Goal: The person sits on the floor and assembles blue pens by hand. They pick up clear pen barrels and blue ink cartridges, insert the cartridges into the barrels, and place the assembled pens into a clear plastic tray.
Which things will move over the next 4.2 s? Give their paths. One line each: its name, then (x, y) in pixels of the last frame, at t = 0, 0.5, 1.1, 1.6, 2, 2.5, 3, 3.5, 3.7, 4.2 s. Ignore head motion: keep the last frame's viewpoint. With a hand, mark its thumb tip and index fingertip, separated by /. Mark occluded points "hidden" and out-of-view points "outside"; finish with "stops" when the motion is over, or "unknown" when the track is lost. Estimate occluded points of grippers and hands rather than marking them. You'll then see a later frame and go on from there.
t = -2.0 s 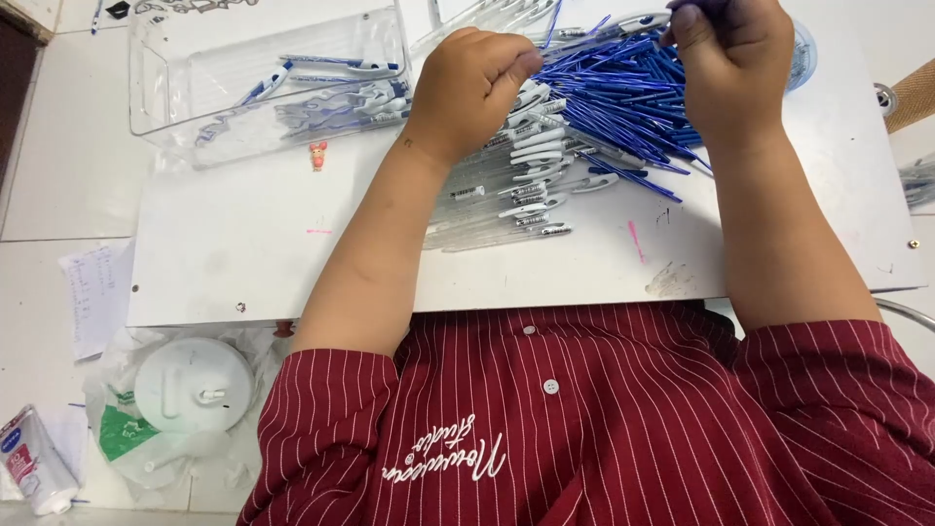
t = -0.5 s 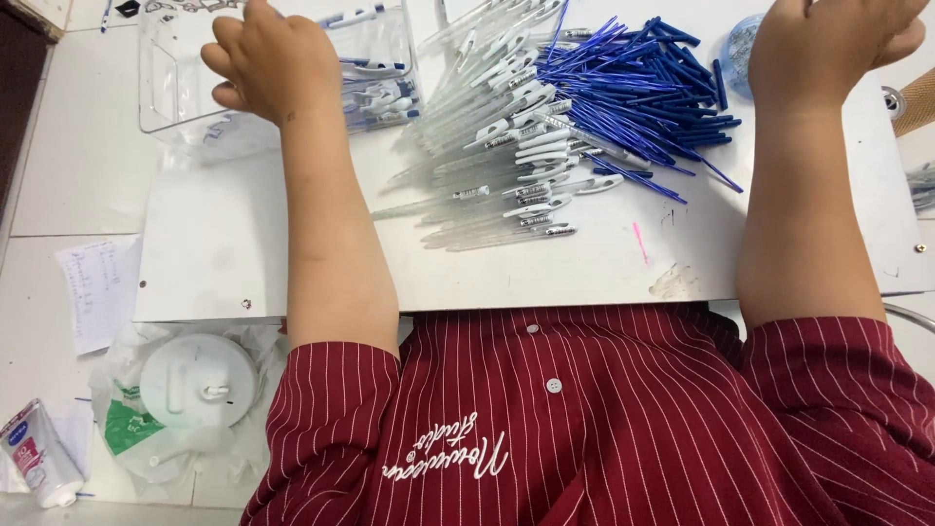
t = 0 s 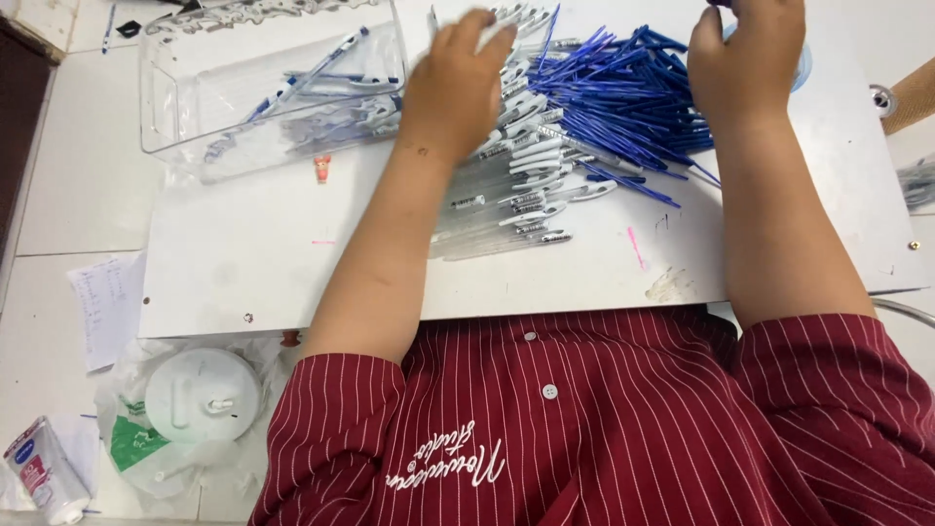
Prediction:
clear pen barrels with white clips: hidden hidden (477, 56) (535, 57) (546, 66) (522, 46) (528, 49) (525, 53) stops
blue ink cartridge: hidden hidden hidden hidden hidden hidden hidden hidden (569, 73) (564, 54)
left hand: (480, 70)/(501, 23) (461, 88)/(478, 79) (466, 74)/(484, 45) (532, 73)/(549, 45) (540, 82)/(564, 54) (519, 62)/(534, 33) (511, 67)/(525, 44) stops
right hand: (725, 11)/outside (775, 19)/(782, 9) (777, 37)/(766, 40) (671, 20)/(662, 19) (626, 48)/(624, 44) (598, 69)/(590, 41) (590, 95)/(589, 83) (578, 101)/(575, 86) (590, 82)/(584, 69) (608, 55)/(600, 45)

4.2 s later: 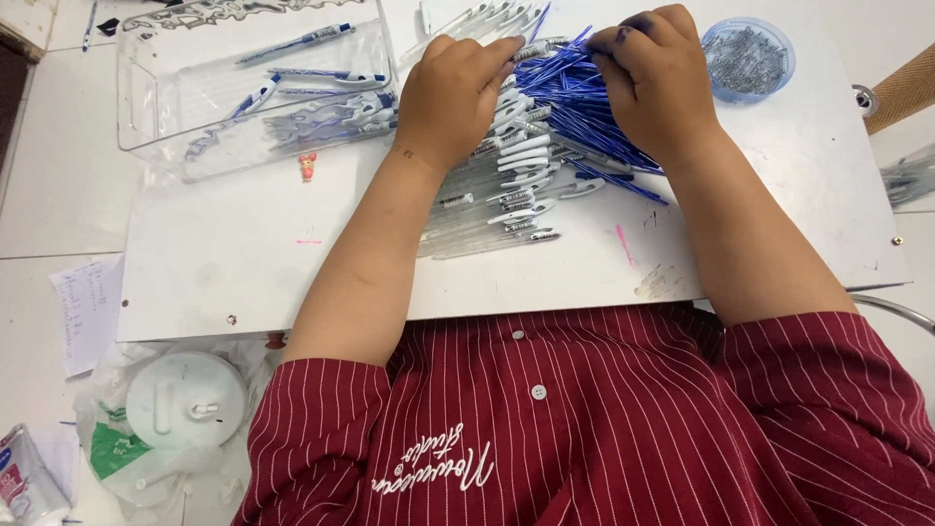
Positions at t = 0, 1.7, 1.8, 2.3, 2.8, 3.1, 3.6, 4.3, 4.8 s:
clear pen barrels with white clips: (511, 53) (472, 22) (476, 23) (486, 24) (499, 37) (515, 53) (538, 69) (477, 28) (510, 54)
blue ink cartridge: hidden hidden hidden hidden (571, 41) (569, 49) (562, 58) hidden hidden
left hand: (501, 68)/(520, 41) (464, 28)/outside (470, 30)/(481, 4) (478, 32)/(491, 4) (488, 52)/(507, 30) (505, 62)/(524, 40) (508, 91)/(544, 71) (481, 34)/outside (511, 67)/(520, 36)

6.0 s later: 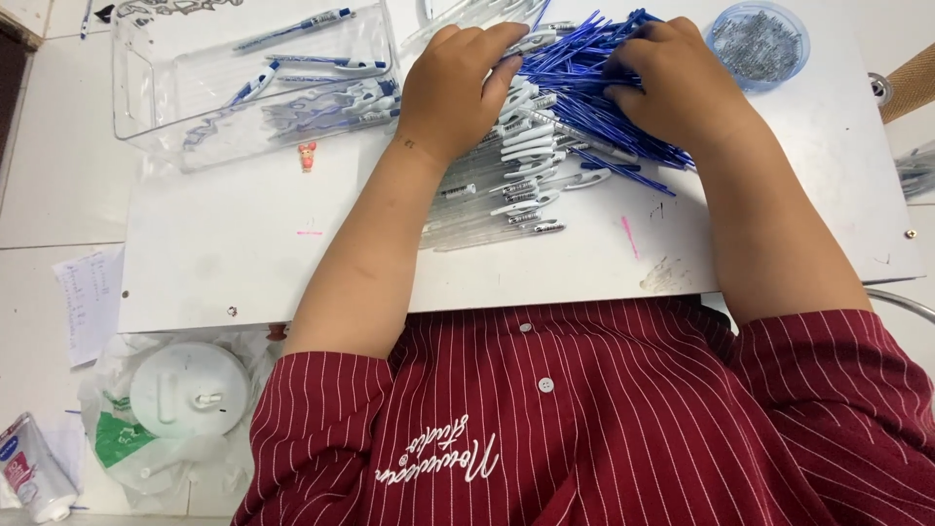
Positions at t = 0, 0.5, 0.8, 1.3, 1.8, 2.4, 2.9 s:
clear pen barrels with white clips: (520, 42) (518, 44) (523, 47) (536, 62) (533, 66) (541, 73) (562, 62)
blue pen plunger: hidden hidden (596, 38) (591, 58) (591, 61) (599, 67) (638, 25)
left hand: (515, 62)/(524, 30) (519, 62)/(524, 36) (524, 63)/(532, 36) (538, 75)/(553, 42) (543, 80)/(551, 27) (549, 85)/(555, 37) (565, 79)/(565, 61)
right hand: (611, 91)/(611, 68) (607, 68)/(615, 31) (619, 45)/(614, 34) (612, 51)/(599, 44) (608, 51)/(599, 30) (612, 41)/(598, 36) (654, 4)/(654, 2)

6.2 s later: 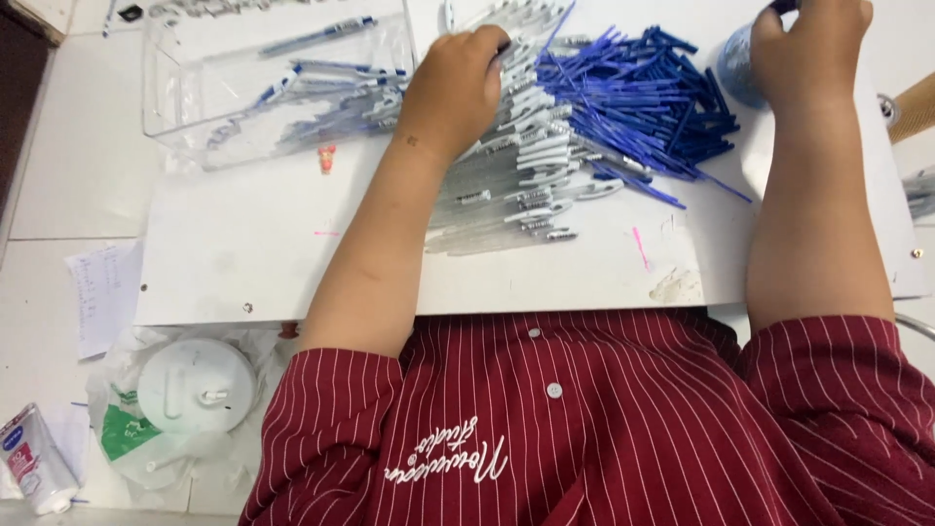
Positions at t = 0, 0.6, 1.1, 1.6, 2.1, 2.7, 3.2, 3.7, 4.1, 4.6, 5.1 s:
clear pen barrels with white clips: (494, 56) (555, 62) (556, 78) (563, 79) (555, 74) (554, 78) (524, 27) (521, 27) (520, 24) (522, 36) (524, 43)
blue ink cartridge: hidden hidden hidden hidden hidden hidden hidden (606, 41) (615, 3) (603, 26) (603, 28)
left hand: (491, 63)/(503, 54) (554, 80)/(579, 46) (561, 90)/(580, 63) (572, 91)/(587, 57) (566, 94)/(577, 45) (558, 92)/(574, 55) (534, 42)/(538, 24) (530, 43)/(531, 14) (524, 46)/(533, 7) (528, 56)/(542, 25) (524, 58)/(539, 26)

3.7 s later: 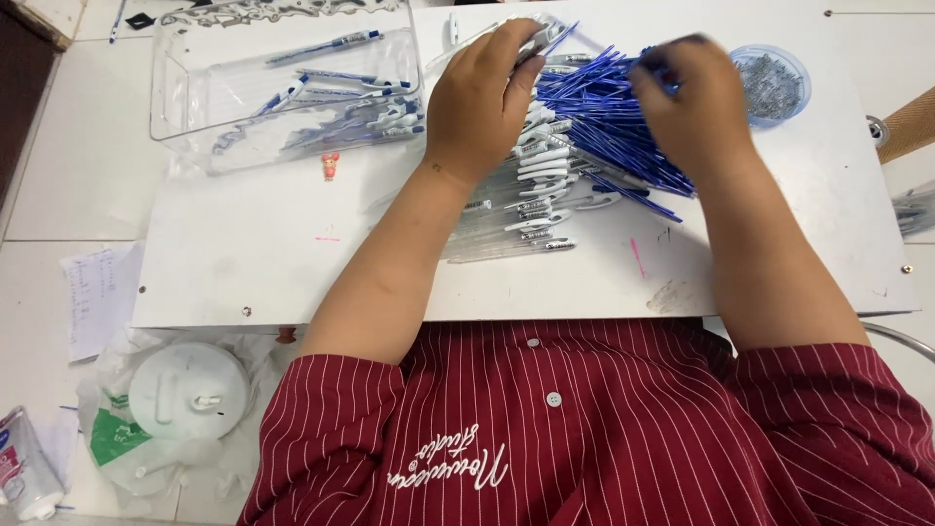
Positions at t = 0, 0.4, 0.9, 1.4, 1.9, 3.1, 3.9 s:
clear pen barrels with white clips: (527, 47) (526, 43) (527, 55) (529, 62) (532, 67) (560, 88) (569, 105)
blue ink cartridge: (608, 61) (617, 26) (606, 48) (605, 49) hidden hidden hidden
left hand: (535, 62)/(537, 34) (529, 65)/(539, 28) (533, 74)/(547, 45) (528, 76)/(544, 46) (538, 82)/(550, 46) (557, 97)/(580, 69) (576, 116)/(583, 87)
right hand: (632, 74)/(632, 69) (681, 42)/(676, 30) (671, 52)/(662, 39) (677, 49)/(669, 39) (619, 89)/(632, 22) (613, 86)/(609, 75) (603, 98)/(603, 81)

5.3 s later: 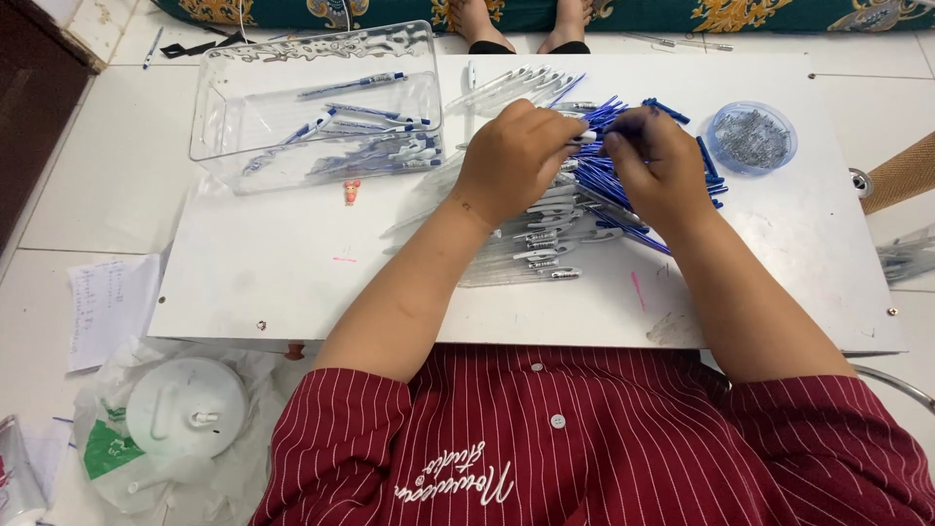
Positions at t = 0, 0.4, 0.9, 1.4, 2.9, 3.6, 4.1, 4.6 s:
clear pen barrels with white clips: (568, 139) (579, 146) (572, 144) (532, 95) (374, 91) stops
clear pen barrels with white clips: hidden hidden hidden hidden (533, 148) (534, 127) stops
left hand: (574, 147)/(584, 127) (580, 158)/(597, 140) (577, 153)/(588, 133) (519, 107)/(549, 86) (549, 151)/(555, 133) (541, 130)/(551, 127) (548, 126)/(534, 130) (547, 127)/(543, 128)
right hand: (612, 136)/(610, 132) (614, 133)/(615, 174) (612, 138)/(606, 140) (650, 111)/(635, 103) (752, 78)/(751, 76) (722, 127)/(732, 118) (732, 120)/(730, 118) (744, 121)/(744, 121)

